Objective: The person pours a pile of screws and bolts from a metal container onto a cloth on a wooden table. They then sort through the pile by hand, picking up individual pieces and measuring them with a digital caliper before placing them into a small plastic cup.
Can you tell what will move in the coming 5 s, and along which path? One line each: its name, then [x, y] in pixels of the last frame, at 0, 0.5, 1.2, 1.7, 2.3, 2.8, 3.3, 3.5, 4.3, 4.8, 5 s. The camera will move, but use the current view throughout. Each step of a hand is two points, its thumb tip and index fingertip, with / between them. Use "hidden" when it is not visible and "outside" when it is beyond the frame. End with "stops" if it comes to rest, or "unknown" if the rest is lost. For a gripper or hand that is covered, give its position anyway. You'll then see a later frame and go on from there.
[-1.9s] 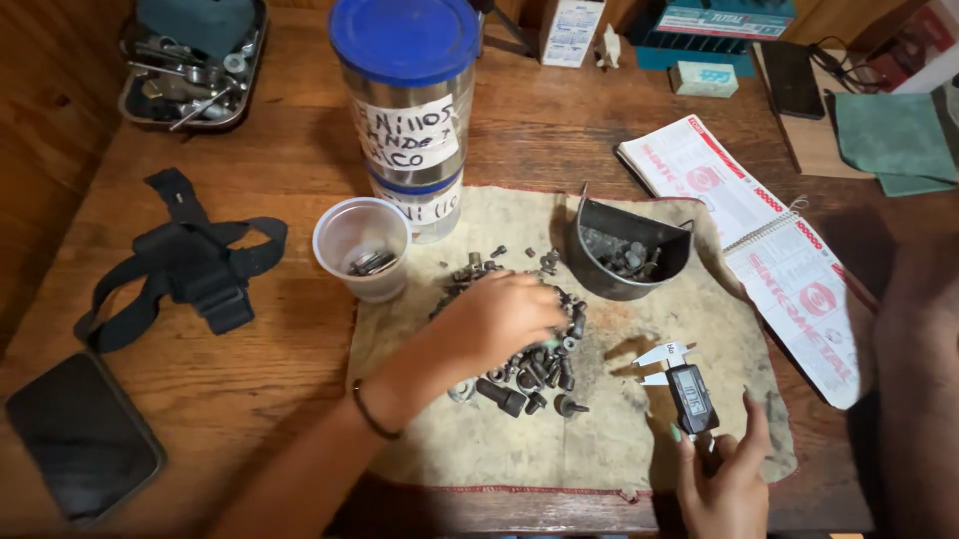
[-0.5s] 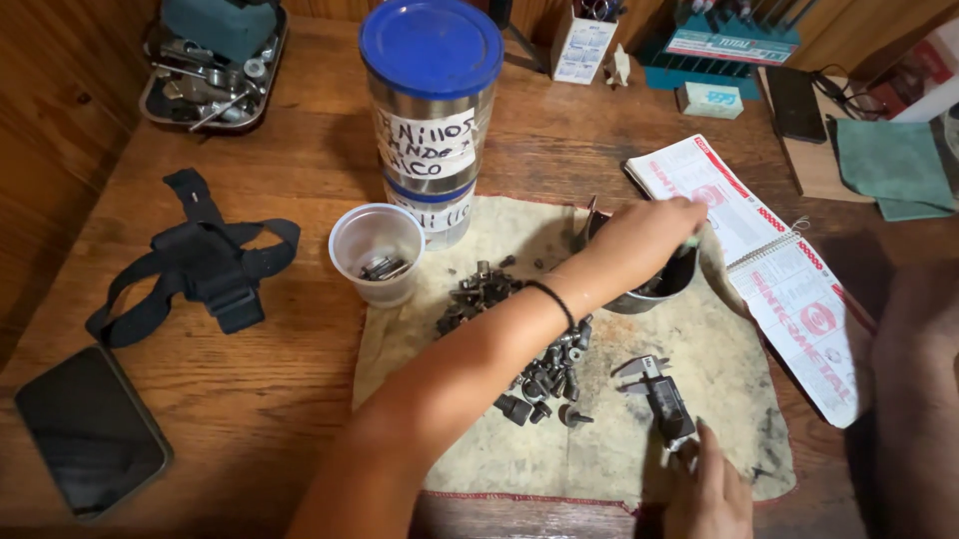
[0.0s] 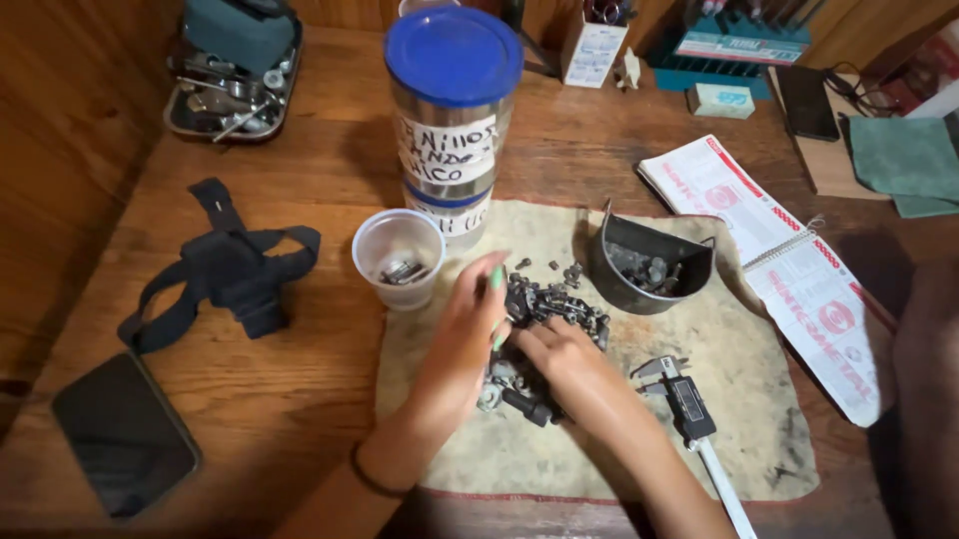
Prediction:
digital caliper: [689, 407] [689, 407] [689, 407] [689, 407] [689, 407] [689, 407] [691, 413] [690, 410] [711, 402] [652, 329] [646, 319]
long thin dark bolt: hidden hidden [474, 305] [579, 263] hidden hidden hidden hidden hidden hidden hidden
long dark socket-head bolt: hidden hidden hidden [588, 367] [565, 348] [547, 332] [545, 323] [565, 339] [555, 359] [547, 343] [540, 338]
left hand: [497, 270]/[506, 255] [516, 342]/[530, 292] [467, 296]/[486, 287] [580, 276]/[594, 253] [632, 276]/[647, 273] [570, 330]/[584, 309] [545, 329]/[548, 273] [567, 349]/[558, 340] [576, 363]/[581, 355] [560, 341]/[572, 329] [558, 335]/[562, 330]
right hand: [549, 398]/[516, 346] [558, 337]/[590, 289] [533, 363]/[514, 325] [604, 374]/[635, 299] [673, 323]/[755, 249] [577, 346]/[631, 285] [710, 489]/[739, 471] [709, 488]/[735, 456] [718, 451]/[735, 478] [648, 373]/[666, 400] [640, 363]/[658, 367]

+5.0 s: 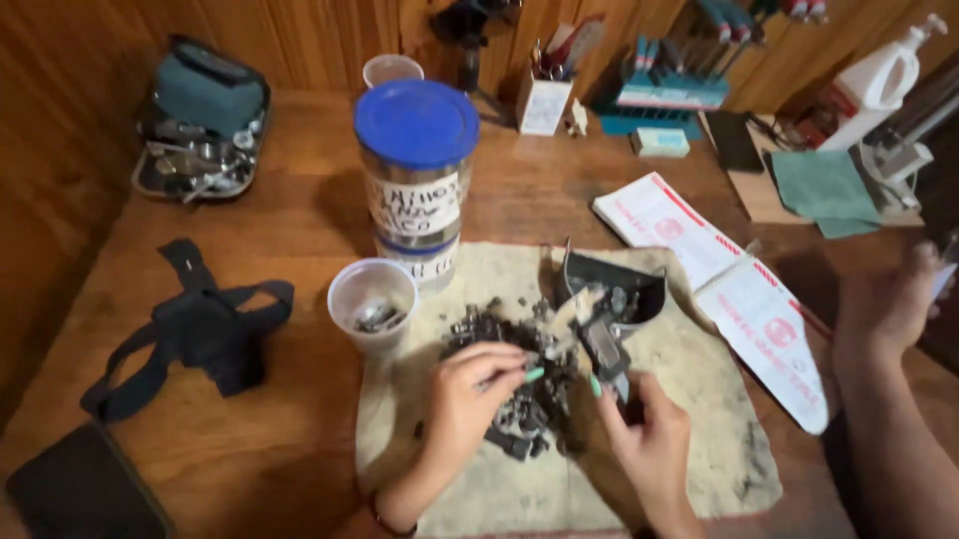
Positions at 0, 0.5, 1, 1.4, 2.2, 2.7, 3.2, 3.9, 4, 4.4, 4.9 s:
digital caliper: [602, 349] [587, 367] [587, 371] [587, 372] [587, 372] [661, 374] [703, 378] [724, 379] [719, 383] [704, 376] [630, 400]
long dark socket-head bolt: [506, 374] [506, 376] [505, 377] [505, 379] [505, 379] [525, 346] hidden hidden hidden hidden hidden
left hand: [523, 370]/[526, 365] [528, 375]/[525, 367] [527, 373]/[525, 367] [526, 372]/[526, 368] [526, 373]/[526, 370] [528, 350]/[538, 333] [587, 298]/[606, 294] [472, 361]/[506, 352] [487, 356]/[509, 349] [496, 359]/[497, 354] [458, 362]/[484, 354]
right hand: [601, 391]/[618, 393] [593, 415]/[603, 403] [592, 416]/[601, 408] [591, 416]/[606, 410] [592, 415]/[606, 409] [657, 420]/[668, 412] [690, 421]/[709, 416] [712, 417]/[739, 409] [709, 423]/[734, 416] [697, 416]/[718, 416] [631, 450]/[643, 457]

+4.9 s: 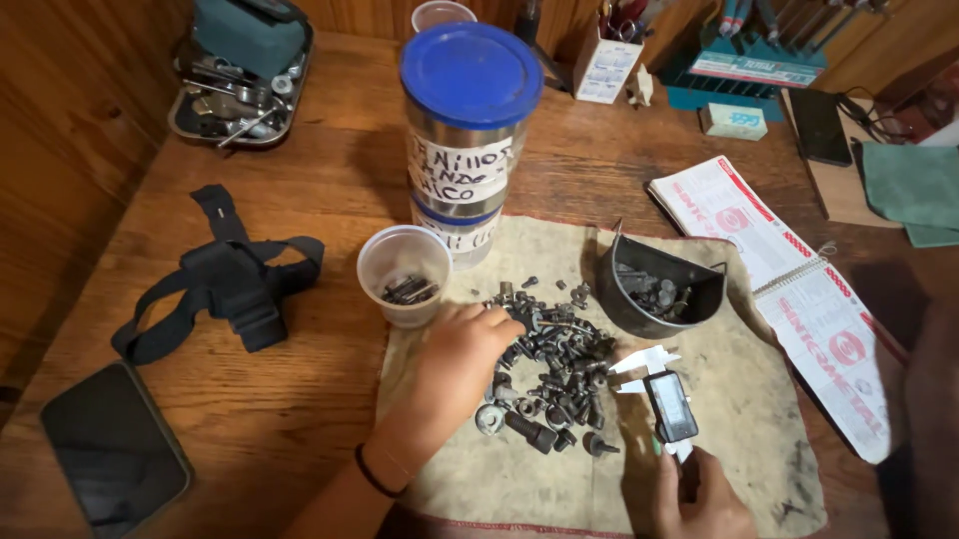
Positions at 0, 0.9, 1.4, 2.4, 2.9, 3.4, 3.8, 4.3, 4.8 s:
digital caliper: [671, 406] [686, 380] [712, 381] [715, 382] [693, 384] [658, 395] [657, 396] [656, 395] [668, 393]
small dark screw: hidden [548, 348] [603, 293] hidden hidden hidden hidden hidden hidden
silver-headed bolt: hidden hidden hidden hidden [570, 343] [597, 384] [599, 392] [598, 391] [597, 376]
left hand: [488, 345]/[518, 340] [547, 349]/[562, 343] [623, 298]/[633, 290] [531, 362]/[539, 363] [572, 362]/[575, 324] [582, 389]/[599, 340] [583, 391]/[603, 342] [585, 392]/[604, 343] [591, 377]/[608, 330]
right hand: [665, 459]/[677, 468] [681, 433]/[703, 424] [701, 429]/[722, 427] [704, 428]/[723, 429] [688, 434]/[704, 428] [660, 446]/[679, 432] [660, 445]/[678, 435] [661, 443]/[677, 436] [670, 445]/[686, 434]

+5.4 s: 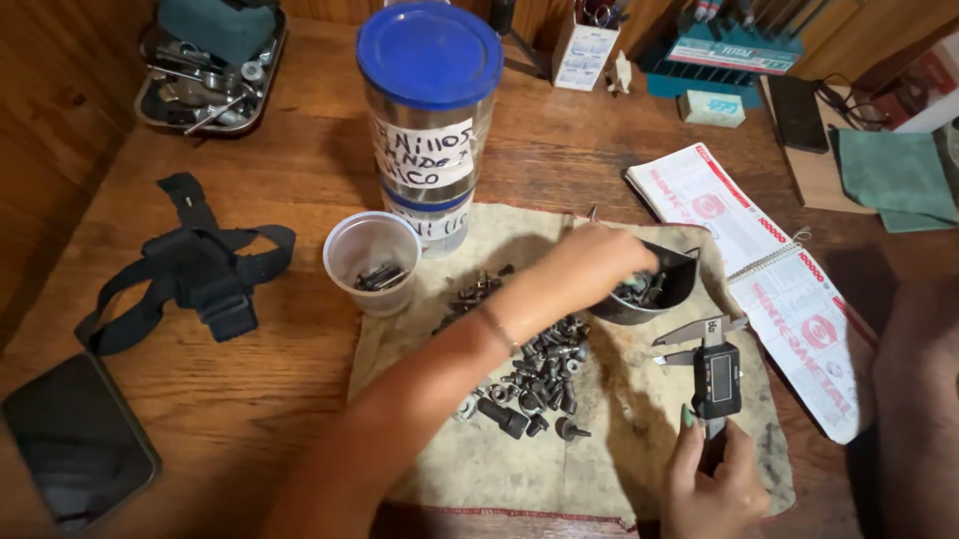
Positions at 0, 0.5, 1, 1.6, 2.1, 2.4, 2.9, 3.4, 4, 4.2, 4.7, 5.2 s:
digital caliper: [718, 380] [689, 383] [689, 386] [665, 395] stops
bolt with bright washer: hidden hidden hidden hidden hidden hidden [526, 304] [636, 285] [627, 295] stops
left hand: [624, 276]/[651, 276] [434, 322]/[452, 330] [468, 344]/[477, 341] [471, 334]/[499, 319] [464, 336]/[480, 322] [449, 325]/[488, 308] [467, 318]/[488, 294] [492, 350]/[486, 326] [479, 329]/[475, 323] [469, 325]/[469, 323] [626, 245]/[632, 256] [533, 287]/[537, 298]
right hand: [699, 424]/[719, 421] [679, 422]/[705, 418] [678, 424]/[706, 423] [653, 432]/[723, 424] [667, 451]/[715, 414] [565, 386]/[581, 373] [549, 333]/[546, 320] [665, 271]/[664, 270] [534, 321]/[525, 318] [514, 341]/[502, 337] [653, 289]/[652, 268] [609, 292]/[610, 275]

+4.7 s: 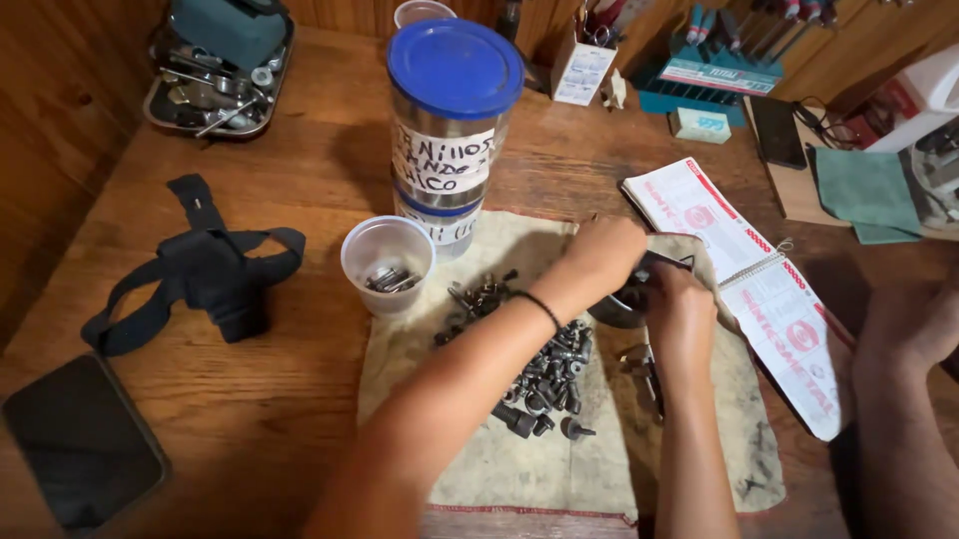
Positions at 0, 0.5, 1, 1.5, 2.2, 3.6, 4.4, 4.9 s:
left hand: [625, 249]/[630, 260] [542, 287]/[545, 297] [475, 325]/[476, 329] [542, 329]/[532, 290] [545, 328]/[534, 291] [491, 328]/[496, 323] [530, 340]/[541, 328] [530, 346]/[541, 335]
right hand: [651, 290]/[650, 270] [612, 292]/[613, 276] [500, 345]/[500, 339] [539, 317]/[538, 307] [549, 326]/[539, 309] [618, 285]/[614, 273] [637, 283]/[639, 273] [569, 366]/[559, 342]

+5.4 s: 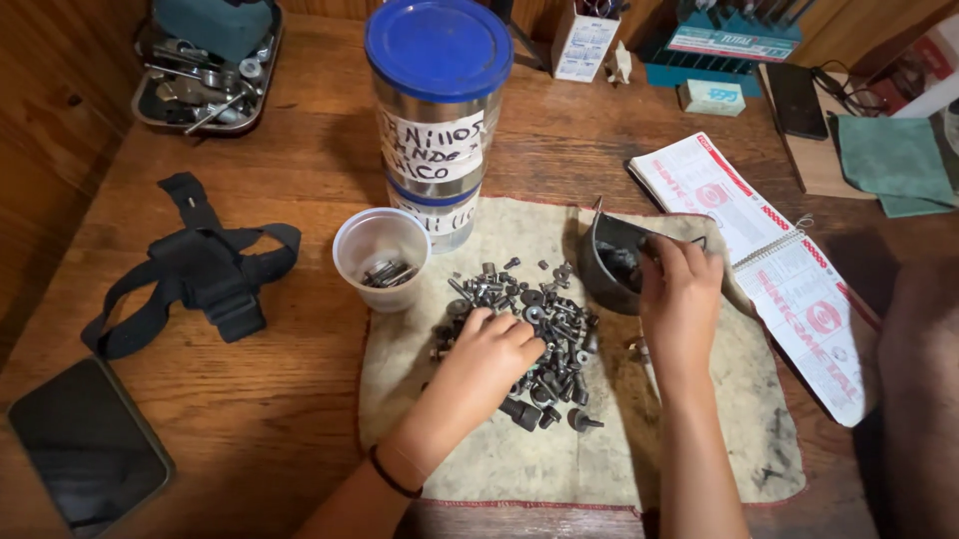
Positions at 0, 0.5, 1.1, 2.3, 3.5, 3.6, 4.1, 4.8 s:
stubby dark bolt: hidden hidden hidden hidden [554, 426] [554, 426] [557, 420] [593, 356]
left hand: [523, 352]/[535, 348] [502, 335]/[513, 332] [530, 390]/[540, 372] [506, 326]/[504, 312] [439, 412]/[450, 367] [423, 419]/[434, 369] [489, 321]/[509, 296] [614, 262]/[618, 251]
right hand: [641, 259]/[649, 239] [553, 383]/[540, 371] [590, 309]/[584, 282] [519, 449]/[524, 413] [682, 266]/[685, 259] [673, 272]/[677, 262] [569, 438]/[559, 420] [600, 370]/[588, 344]

